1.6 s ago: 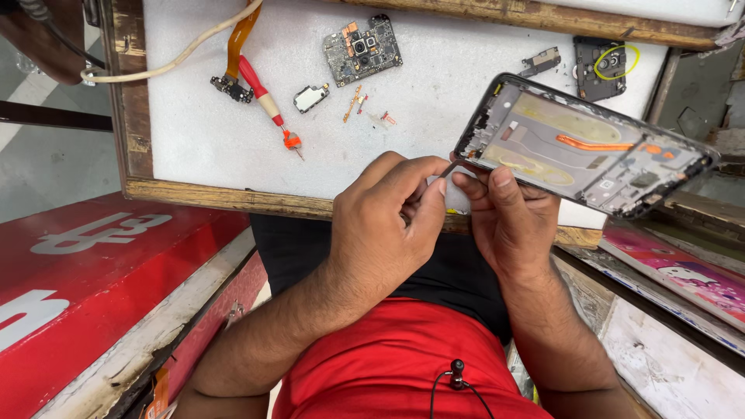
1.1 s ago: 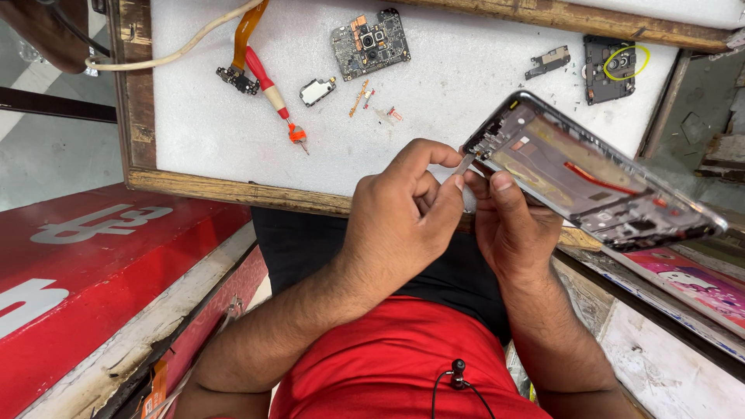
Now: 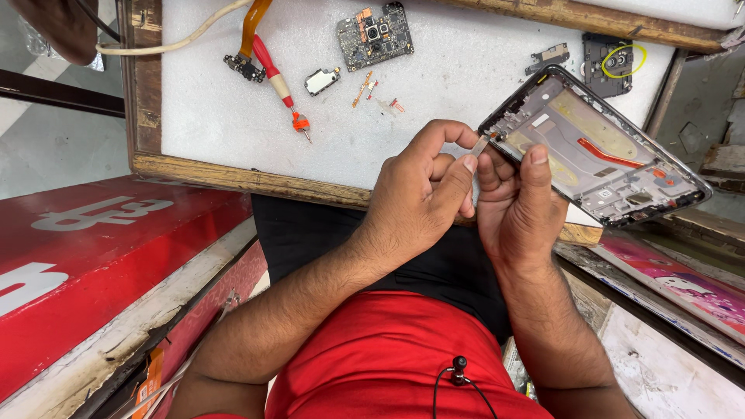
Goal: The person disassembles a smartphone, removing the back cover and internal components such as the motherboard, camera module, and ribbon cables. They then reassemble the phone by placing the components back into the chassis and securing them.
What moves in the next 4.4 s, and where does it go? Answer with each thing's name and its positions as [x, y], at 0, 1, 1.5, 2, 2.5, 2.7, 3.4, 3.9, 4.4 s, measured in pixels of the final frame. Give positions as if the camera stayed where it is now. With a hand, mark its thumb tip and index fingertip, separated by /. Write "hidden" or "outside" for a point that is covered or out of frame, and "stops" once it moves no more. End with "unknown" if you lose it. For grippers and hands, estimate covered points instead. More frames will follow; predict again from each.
smartphone chassis frame: [591, 149] [591, 147] [590, 143] [583, 129] [574, 122] [580, 127] [574, 139] [579, 151] [558, 145]
metal tweezers: [478, 148] [465, 153] [461, 151] [459, 153] hidden hidden hidden [361, 118] hidden
small dark phone component: hidden hidden hidden hidden hidden hidden hidden [389, 77] [356, 107]
left hand: [473, 161]/[474, 143] [474, 160]/[470, 156] [470, 158]/[468, 149] [467, 158]/[463, 148] [456, 142]/[470, 111] [483, 150]/[480, 119] [475, 142]/[470, 121] [385, 108]/[382, 89] [356, 119]/[349, 95]
right hand: [544, 151]/[520, 134] [507, 144]/[510, 132] [508, 141]/[513, 129] [510, 143]/[510, 127] [521, 140]/[499, 125] [510, 148]/[504, 115] [502, 150]/[485, 127] [493, 159]/[487, 132] [476, 174]/[472, 151]

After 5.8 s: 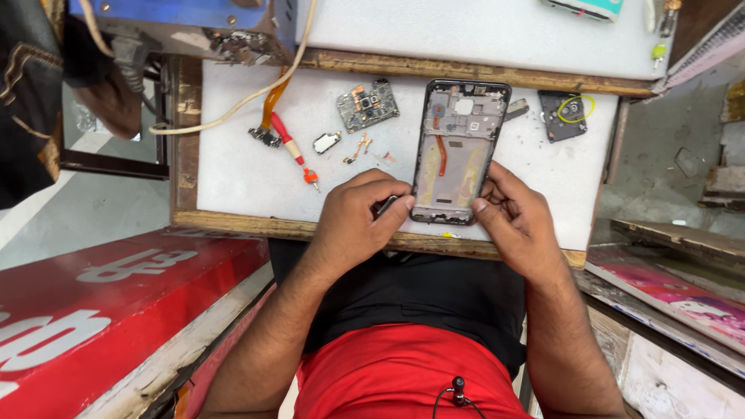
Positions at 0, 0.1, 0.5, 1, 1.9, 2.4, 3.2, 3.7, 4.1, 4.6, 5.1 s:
smartphone chassis frame: [459, 151] [457, 150] [472, 172] [475, 214] [486, 239] [482, 243] [477, 198] [474, 193] [474, 193] [479, 195] [481, 194]
metal tweezers: [387, 205] [387, 206] [379, 209] hidden hidden hidden [365, 198] [377, 200] [378, 195] [395, 200] [397, 199]
left hand: [410, 201]/[407, 191] [410, 203]/[408, 193] [401, 207]/[404, 195] [458, 259]/[445, 243] [437, 204]/[433, 189] [434, 201]/[430, 188] [374, 201]/[366, 188] [383, 199]/[385, 185] [384, 197]/[382, 183] [406, 193]/[404, 181] [407, 195]/[405, 182]
right hand: [476, 203]/[477, 159] [478, 201]/[480, 155] [520, 199]/[508, 165] [464, 248]/[493, 166] [530, 215]/[461, 173] [529, 223]/[458, 184] [460, 203]/[450, 157] [464, 226]/[476, 177] [490, 237]/[480, 225] [428, 235]/[421, 211] [430, 232]/[422, 211]

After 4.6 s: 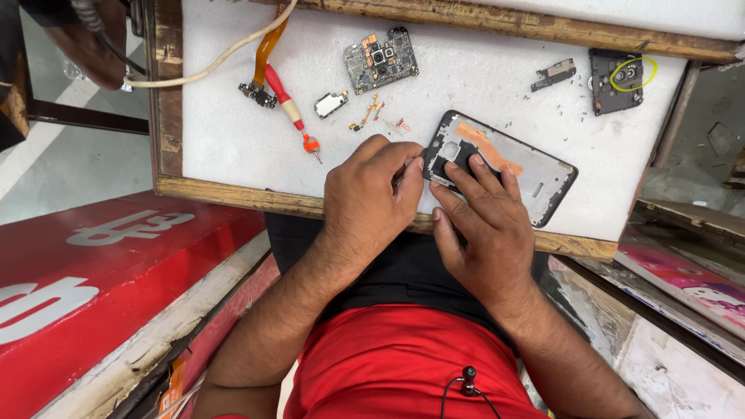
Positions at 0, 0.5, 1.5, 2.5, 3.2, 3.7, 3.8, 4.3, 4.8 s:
metal tweezers: [404, 170] [406, 169] hidden [405, 145] [402, 149] [424, 132] [424, 133] [416, 136] hidden
left hand: [417, 163]/[415, 148] [418, 165]/[416, 150] [417, 159]/[417, 154] [413, 150]/[411, 151] [418, 147]/[407, 144] [422, 136]/[418, 127] [424, 137]/[420, 129] [424, 139]/[422, 129] [425, 148]/[426, 132]

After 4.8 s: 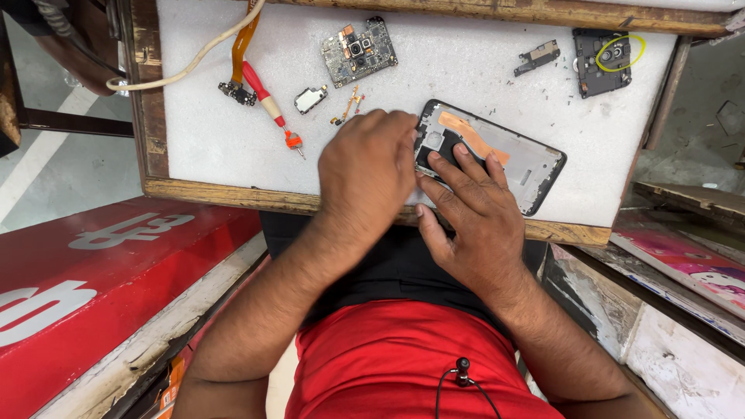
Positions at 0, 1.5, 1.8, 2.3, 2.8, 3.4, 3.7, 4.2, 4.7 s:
smartphone chassis frame: [489, 157] [477, 169] [478, 165] [485, 177] [462, 205] [471, 182] [466, 167] [479, 183] [478, 294]
metal tweezers: hidden hidden hidden [408, 162] [412, 163] [418, 164] [403, 144] [411, 158] hidden
left hand: [409, 142]/[410, 125] [403, 139]/[406, 130] [403, 144]/[406, 129] [424, 165]/[429, 148] [441, 225]/[448, 199] [410, 195]/[431, 168] [419, 176]/[419, 150] [412, 166]/[423, 129] [420, 234]/[418, 209]
right hand: [422, 208]/[420, 178] [417, 181]/[443, 152] [420, 180]/[453, 154] [427, 193]/[481, 175] [421, 223]/[511, 207] [455, 199]/[547, 131] [496, 156]/[509, 122] [509, 155]/[516, 124] [506, 214]/[490, 174]

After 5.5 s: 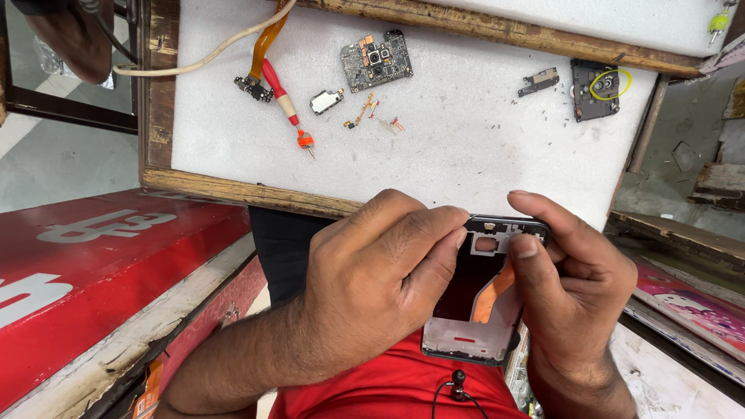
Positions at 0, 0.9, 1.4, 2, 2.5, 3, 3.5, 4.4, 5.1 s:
smartphone chassis frame: [480, 289] [477, 285] [474, 280] [476, 279] [527, 209] [500, 176] [502, 178] [468, 149] [471, 156]
metal tweezers: hidden hidden hidden hidden [405, 211] [347, 144] [365, 151] [399, 164] [400, 170]
thin black earpiece grille strip: hidden hidden hidden hidden [441, 204] [369, 140] stops
left hand: [457, 238]/[456, 210] [456, 242]/[462, 219] [454, 241]/[468, 209] [457, 243]/[466, 218] [417, 218]/[412, 204] [358, 145]/[349, 138] [331, 148]/[327, 139] [418, 175]/[416, 157] [423, 176]/[420, 161]
right hand: [521, 235]/[528, 195] [522, 236]/[528, 203] [513, 231]/[522, 200] [513, 231]/[521, 200] [547, 156]/[540, 122] [483, 120]/[486, 102] [488, 115]/[488, 102] [506, 142]/[526, 85] [504, 156]/[507, 109]

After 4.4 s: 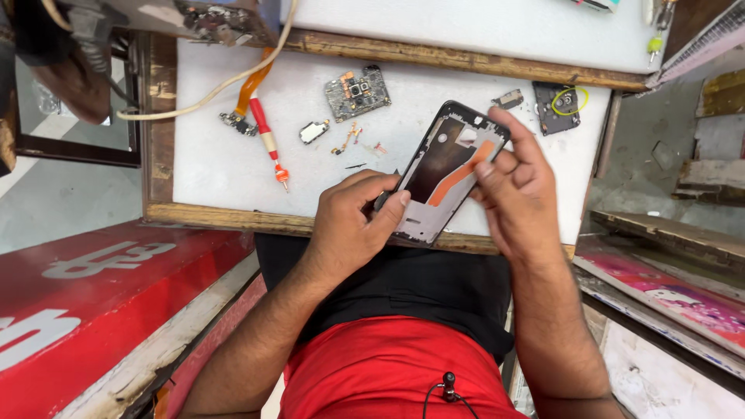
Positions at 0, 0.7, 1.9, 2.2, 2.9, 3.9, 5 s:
smartphone chassis frame: [447, 172] [450, 178] [464, 153] [455, 171] [473, 188] [482, 191] [458, 190]
metal tweezers: [387, 189] [387, 194] [370, 190] [366, 189] [381, 182] hidden [368, 196]
left hand: [404, 197]/[401, 182] [409, 199]/[405, 185] [353, 197]/[353, 183] [360, 197]/[359, 184] [380, 195]/[381, 172] [426, 186]/[420, 161] [365, 206]/[365, 178]
right hand: [479, 165]/[494, 115] [480, 177]/[481, 135] [480, 173]/[477, 126] [471, 182]/[476, 129] [466, 189]/[481, 150] [442, 215]/[466, 169] [433, 181]/[432, 129]

